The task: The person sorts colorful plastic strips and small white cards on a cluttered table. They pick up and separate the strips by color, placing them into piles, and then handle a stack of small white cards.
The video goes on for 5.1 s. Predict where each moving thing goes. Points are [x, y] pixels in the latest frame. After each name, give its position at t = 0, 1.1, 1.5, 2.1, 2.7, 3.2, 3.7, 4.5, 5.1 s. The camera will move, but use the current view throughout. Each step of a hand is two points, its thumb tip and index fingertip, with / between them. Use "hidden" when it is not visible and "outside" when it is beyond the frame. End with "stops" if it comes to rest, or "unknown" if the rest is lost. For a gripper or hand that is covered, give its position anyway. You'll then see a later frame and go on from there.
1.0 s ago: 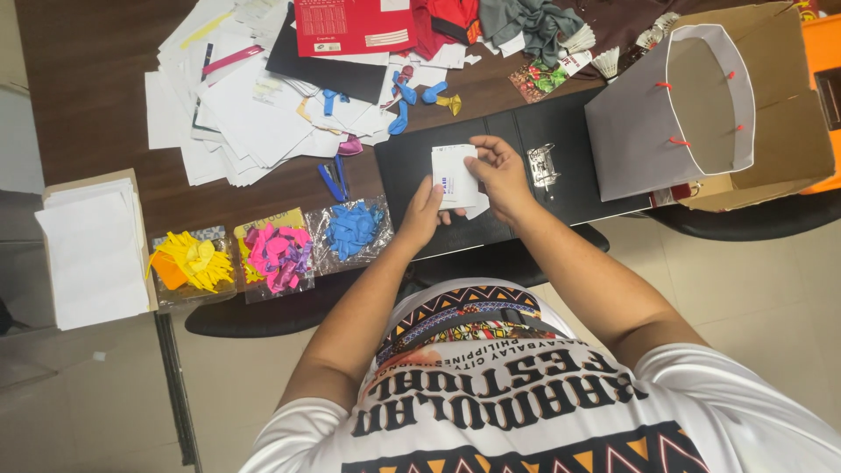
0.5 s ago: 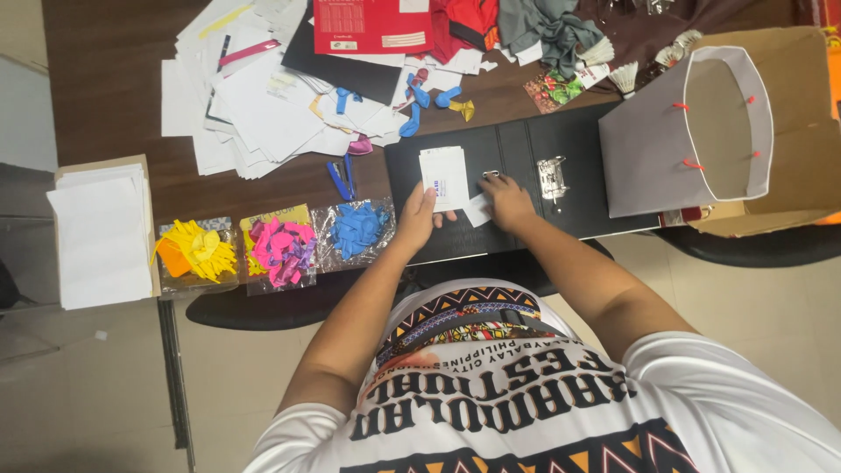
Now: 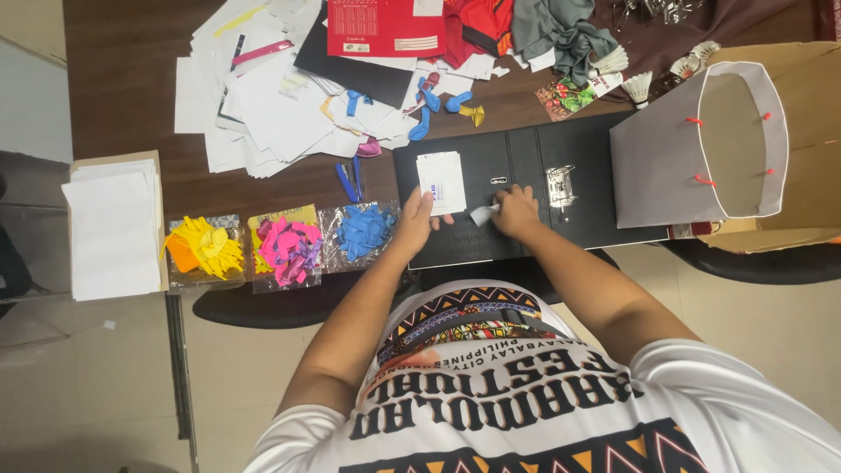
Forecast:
stack of small white cards: [442, 183] [460, 174] [457, 176] [479, 178] [475, 184] [467, 170] [461, 144] [477, 97] [463, 103]
single small white card: [482, 214] [496, 165] [493, 167] [487, 172] hidden hidden hidden hidden hidden
bunch of white paper slips: [474, 66] [474, 66] [474, 66] [474, 66] [474, 66] [474, 66] [474, 66] [516, 39] [524, 71]
left hand: [428, 190]/[443, 191] [449, 183]/[464, 184] [451, 186]/[465, 188] [468, 189]/[483, 190] [464, 196]/[478, 194] [461, 184]/[470, 182] [452, 158]/[462, 157] [469, 107]/[477, 111] [455, 114]/[465, 113]
right hand: [493, 215]/[495, 201] [500, 180]/[503, 169] [500, 181]/[503, 167] [491, 197]/[502, 162] [480, 184]/[495, 151] [469, 173]/[467, 159] [462, 137]/[471, 107] [511, 59]/[512, 54] [538, 75]/[544, 74]

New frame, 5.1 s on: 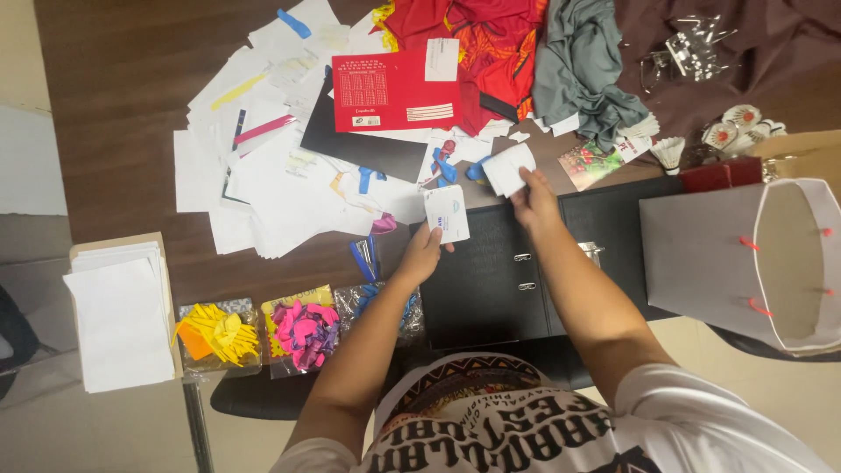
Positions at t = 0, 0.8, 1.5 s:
stack of small white cards: [447, 214] [475, 339] [488, 335]
bunch of white paper slips: [509, 169] [533, 372] [540, 365]
left hand: [438, 227]/[450, 222] [468, 358]/[479, 355] [490, 361]/[500, 346]
right hand: [523, 169]/[529, 166] [548, 352]/[533, 319] [549, 341]/[545, 316]

